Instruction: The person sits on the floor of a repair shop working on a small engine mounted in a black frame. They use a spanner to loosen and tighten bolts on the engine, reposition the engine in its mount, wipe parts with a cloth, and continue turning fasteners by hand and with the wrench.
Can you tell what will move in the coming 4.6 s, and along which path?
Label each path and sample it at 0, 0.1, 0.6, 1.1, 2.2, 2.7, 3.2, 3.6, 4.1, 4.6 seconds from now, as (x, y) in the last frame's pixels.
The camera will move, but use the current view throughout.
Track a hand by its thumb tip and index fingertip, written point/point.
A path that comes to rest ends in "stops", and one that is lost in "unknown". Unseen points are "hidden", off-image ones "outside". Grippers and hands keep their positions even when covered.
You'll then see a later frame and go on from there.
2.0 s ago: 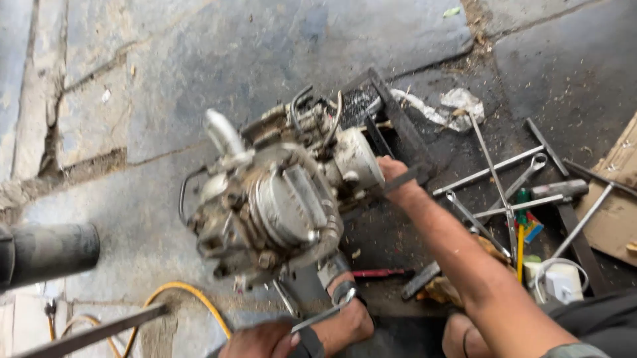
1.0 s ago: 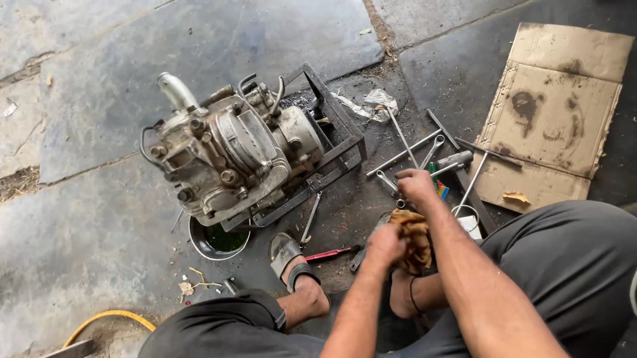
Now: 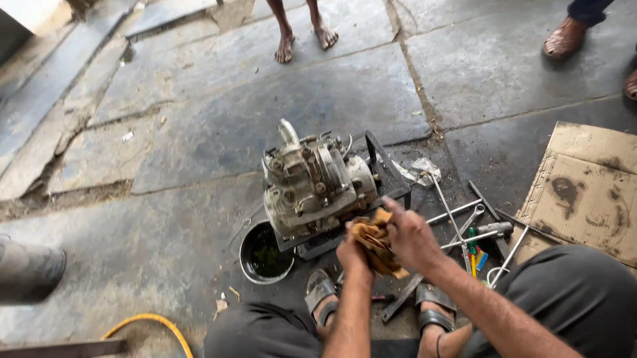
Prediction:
small metal bolt: hidden hidden hidden hidden hidden hidden (395, 208) (386, 222) (392, 221) (375, 221)
left hand: (351, 227)/(364, 230) (348, 226)/(363, 226) (366, 227)/(374, 225) (353, 227)/(366, 225) (368, 225)/(370, 220) (361, 220)/(348, 213) (363, 221)/(366, 219) (380, 226)/(369, 214) (359, 228)/(355, 218) (373, 227)/(362, 215)
right hand: (387, 230)/(384, 199) (394, 221)/(393, 191) (388, 239)/(395, 211) (385, 238)/(393, 237) (393, 221)/(392, 218) (377, 228)/(379, 224) (400, 203)/(398, 202) (387, 227)/(385, 223) (399, 213)/(396, 212) (381, 228)/(380, 224)

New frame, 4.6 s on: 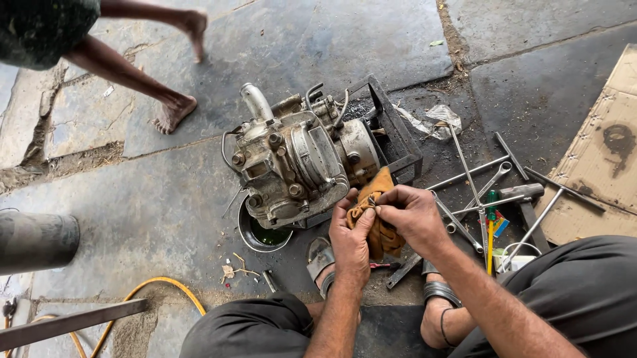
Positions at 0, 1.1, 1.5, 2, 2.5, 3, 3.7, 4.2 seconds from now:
orange cloth: (378, 217) (379, 218) (387, 222) (387, 222) (387, 224) (385, 227) (388, 229) (397, 244)
small metal bolt: (372, 201) (375, 204) (379, 202) (380, 205) (382, 202) (377, 206) (374, 200) (368, 95)
left hand: (369, 210)/(357, 192) (365, 210)/(351, 199) (376, 213)/(371, 202) (380, 215)/(378, 207) (375, 210)/(373, 203) (373, 210)/(372, 203) (372, 209)/(372, 203) (381, 218)/(382, 215)
right hand: (379, 210)/(378, 205) (383, 213)/(383, 195) (387, 200)/(382, 212) (384, 208)/(385, 217) (394, 193)/(388, 200) (385, 215)/(387, 211) (380, 207)/(382, 211) (375, 104)/(373, 97)

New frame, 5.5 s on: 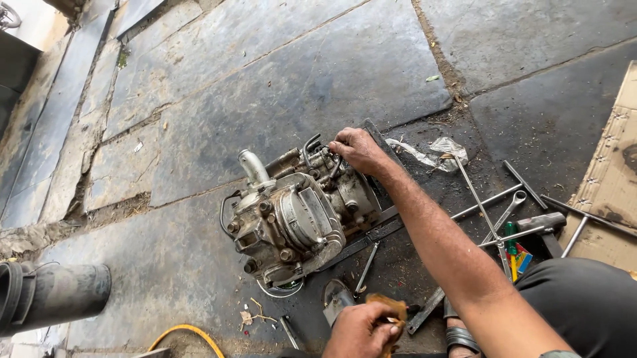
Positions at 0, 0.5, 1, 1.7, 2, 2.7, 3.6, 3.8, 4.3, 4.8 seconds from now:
orange cloth: (388, 313) (377, 322) (360, 331) (360, 332) (360, 331) (357, 329) (357, 330) (355, 328) (357, 331) (340, 343)
small metal bolt: (329, 148) (332, 148) (327, 150) (327, 153) (328, 152) (328, 149) (323, 152) (325, 155) (324, 155) (368, 187)
left hand: (392, 328)/(395, 314) (412, 345)/(411, 328) (410, 342)/(410, 322) (407, 344)/(409, 322) (407, 342)/(407, 319) (406, 338)/(405, 317) (405, 341)/(405, 318) (402, 335)/(404, 312) (408, 341)/(407, 316) (405, 342)/(399, 328)
right hand: (332, 145)/(334, 146) (334, 146)/(341, 150) (333, 144)/(341, 151) (330, 147)/(340, 154) (332, 147)/(340, 155) (332, 142)/(340, 153) (326, 146)/(334, 153) (330, 151)/(332, 151) (329, 148)/(336, 153) (380, 180)/(385, 188)

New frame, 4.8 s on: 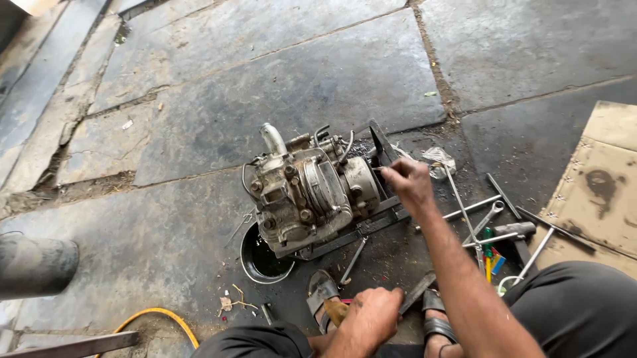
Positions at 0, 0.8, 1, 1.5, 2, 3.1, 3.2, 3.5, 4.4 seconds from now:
orange cloth: (338, 312) (328, 331) (338, 326) (345, 331) hidden (383, 301) (383, 301) (383, 301) (393, 289)
long steel spanner: (354, 260) (354, 260) (354, 260) (367, 259) (370, 262) (428, 199) (429, 200) (414, 210) (402, 226)
small metal bolt: (378, 169) hidden hidden hidden hidden (384, 297) stops
left hand: (396, 318)/(391, 305) (382, 340)/(380, 330) outside/(384, 343) (397, 355)/(399, 351) unknown
right hand: (385, 168)/(389, 177) (392, 240)/(398, 240) (382, 268)/(379, 261) (364, 274)/(363, 271) (378, 268)/(380, 264) (428, 191)/(425, 191) (425, 193)/(422, 193) (408, 208)/(404, 200) (400, 234)/(398, 207)

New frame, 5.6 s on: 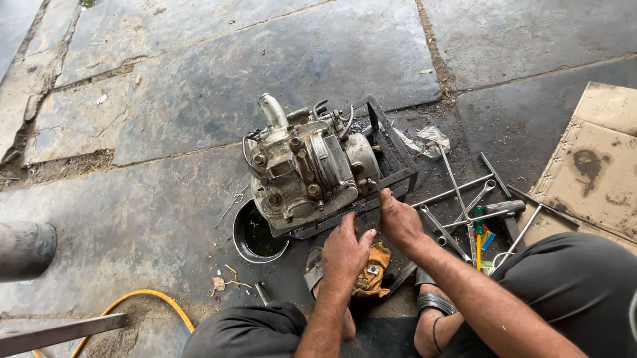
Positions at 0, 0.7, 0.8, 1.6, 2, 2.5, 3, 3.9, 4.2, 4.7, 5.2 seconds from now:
long steel spanner: (388, 199) (393, 206) (398, 207) (389, 202) (386, 215) (394, 217) (403, 205) (390, 205) (393, 214) (397, 216) (395, 201)
right hand: (385, 203)/(385, 211) (372, 204)/(370, 209) (382, 200)/(373, 198) (385, 197)/(385, 202) (382, 202)/(382, 215) (382, 209)/(379, 205) (391, 200)/(393, 200) (387, 210)/(384, 197) (384, 209)/(384, 199) (381, 209)/(381, 200) (386, 206)/(388, 205)

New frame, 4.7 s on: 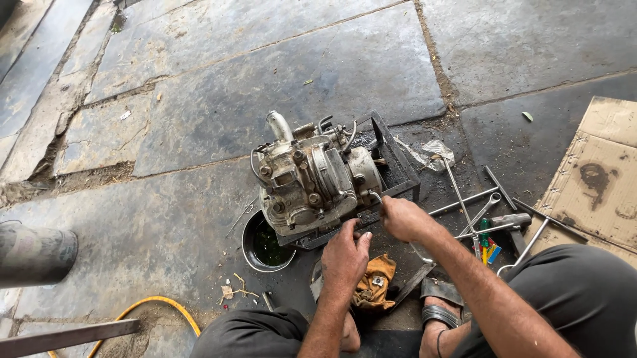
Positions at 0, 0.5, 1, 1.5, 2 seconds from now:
long steel spanner: (400, 228) (399, 213) (398, 201) (383, 192) (381, 119)
left hand: (369, 236)/(356, 223) (372, 237)/(361, 226) (385, 230)/(380, 231) (373, 233)/(370, 232) (356, 245)/(343, 232)
right hand: (385, 220)/(385, 211) (390, 217)/(392, 216) (388, 220)/(384, 207) (392, 196)/(397, 176) (367, 114)/(361, 119)

